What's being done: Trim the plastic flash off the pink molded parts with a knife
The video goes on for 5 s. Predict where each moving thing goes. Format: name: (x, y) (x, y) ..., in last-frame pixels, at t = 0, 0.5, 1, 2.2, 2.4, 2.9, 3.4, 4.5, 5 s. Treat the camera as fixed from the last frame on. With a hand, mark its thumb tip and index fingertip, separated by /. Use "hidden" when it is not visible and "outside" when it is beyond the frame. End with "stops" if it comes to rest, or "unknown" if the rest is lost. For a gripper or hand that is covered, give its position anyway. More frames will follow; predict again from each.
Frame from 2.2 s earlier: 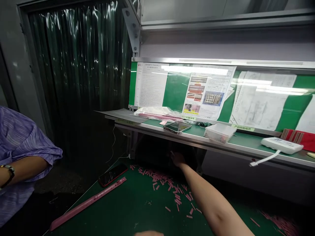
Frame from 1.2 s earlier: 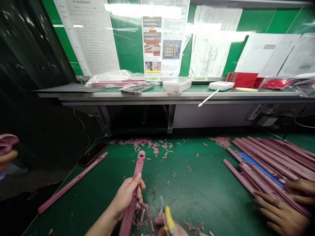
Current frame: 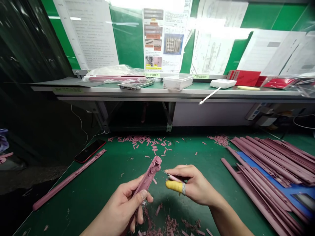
small trimming knife: (173, 178) (180, 191) (164, 170) (170, 172) (172, 160) (159, 156) (142, 209) (139, 210) (160, 154)
long pink molded part with end ring: (140, 190) (139, 192) (121, 178) (143, 197) (139, 190) (142, 196) (139, 185) (139, 179) (137, 195)
left hand: (148, 190)/(151, 175) (142, 198)/(146, 175) (135, 180)/(144, 167) (149, 209)/(155, 182) (147, 174)/(147, 163) (149, 173)/(152, 168) (146, 145)/(148, 141) (147, 145)/(147, 138) (147, 161)/(149, 153)
right hand: (169, 185)/(163, 175) (171, 179)/(165, 187) (161, 184)/(161, 176) (167, 172)/(167, 175) (172, 170)/(165, 165) (155, 162)/(163, 163) (142, 215)/(148, 214) (136, 221)/(147, 214) (153, 161)/(158, 157)

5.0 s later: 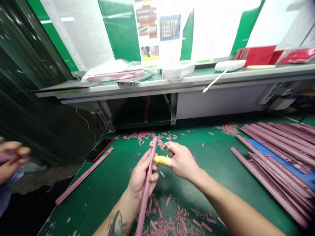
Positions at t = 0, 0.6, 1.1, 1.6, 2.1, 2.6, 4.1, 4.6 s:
small trimming knife: (166, 146) (165, 163) (163, 176) (156, 176) (162, 193) (173, 170) (174, 173) (169, 169)
long pink molded part with end ring: (147, 187) (150, 189) (124, 163) (122, 165) (111, 149) (139, 173) (122, 196) (137, 195)
left hand: (153, 154)/(155, 147) (154, 163)/(156, 154) (119, 162)/(126, 148) (138, 193)/(141, 159) (108, 148)/(117, 133) (149, 181)/(161, 167) (156, 189)/(165, 168) (158, 182)/(161, 163)
right hand: (160, 154)/(164, 149) (160, 164)/(170, 168) (166, 182)/(162, 175) (164, 181)/(156, 177) (152, 197)/(150, 179) (176, 178)/(169, 180) (178, 170)/(174, 171) (169, 166)/(171, 170)

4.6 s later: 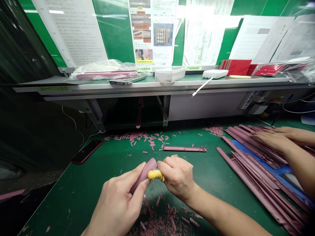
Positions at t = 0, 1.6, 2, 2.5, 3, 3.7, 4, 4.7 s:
small trimming knife: (158, 169) (160, 162) (165, 168) (163, 169) (159, 170) (160, 165) (166, 154) (158, 149)
long pink molded part with end ring: (125, 197) (206, 173) stops
long pink molded part with hole: hidden (148, 173) (146, 171) (128, 180) (127, 184) (107, 174) (131, 177) (145, 188)
left hand: (147, 182)/(151, 163) (157, 190)/(155, 182) (147, 177)/(153, 183) (128, 182)/(141, 173) (130, 187)/(138, 172) (113, 174)/(120, 168) (132, 167)/(132, 155) (149, 169)/(151, 164)
right hand: (158, 166)/(160, 170) (145, 169)/(149, 163) (146, 174)/(151, 178) (169, 171)/(159, 166) (162, 175)/(151, 161) (167, 170)/(155, 161) (167, 162)/(159, 147) (156, 156)/(165, 157)

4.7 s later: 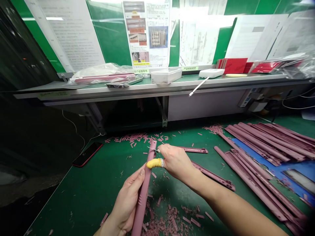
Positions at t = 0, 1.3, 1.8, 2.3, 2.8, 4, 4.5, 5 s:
small trimming knife: (157, 150) (153, 160) (177, 123) (157, 147) (141, 189) (160, 149) (157, 153) (156, 156)
long pink molded part with hole: (144, 189) (142, 181) (142, 183) (142, 185) (139, 182) (145, 181) (146, 183) (145, 184)
left hand: (148, 170)/(150, 165) (145, 152)/(146, 146) (148, 162)/(151, 155) (148, 166)/(149, 158) (145, 151)/(146, 144) (148, 165)/(152, 157) (149, 171)/(152, 164) (149, 174)/(150, 165)
right hand: (155, 156)/(164, 157) (158, 164)/(153, 157) (180, 134)/(174, 126) (149, 155)/(160, 154) (143, 194)/(150, 192) (153, 152)/(157, 158) (154, 157)/(156, 167) (155, 160)/(157, 167)

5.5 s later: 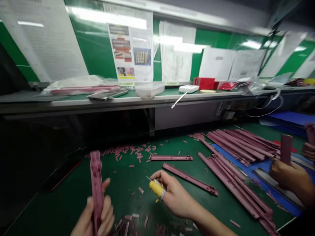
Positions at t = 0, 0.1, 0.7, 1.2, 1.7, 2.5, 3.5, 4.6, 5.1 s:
small trimming knife: (154, 181) (147, 190) (126, 204) (127, 200) (127, 203) (140, 213) (142, 195) (141, 193) (142, 186)
long pink molded part with hole: (100, 191) (94, 188) (73, 204) (30, 201) (37, 192) (69, 172) (100, 177) outside (103, 224)
right hand: (156, 186)/(153, 183) (148, 196)/(145, 192) (145, 210)/(127, 207) (138, 204)/(127, 202) (146, 206)/(129, 201) (120, 226)/(119, 209) (133, 214)/(143, 200) (143, 187)/(149, 196) (136, 191)/(140, 193)

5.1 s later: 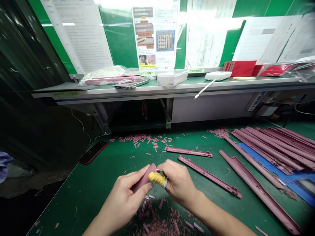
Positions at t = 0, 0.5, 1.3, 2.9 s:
small trimming knife: (160, 171) (161, 169) (151, 198) (164, 172)
long pink molded part with hole: (127, 195) (133, 194) (137, 165) (146, 165)
left hand: (150, 185)/(153, 166) (152, 188)/(152, 164) (140, 153)/(141, 156) (153, 158)/(148, 150)
right hand: (155, 174)/(158, 177) (157, 170)/(161, 179) (139, 209)/(153, 199) (168, 179)/(165, 168)

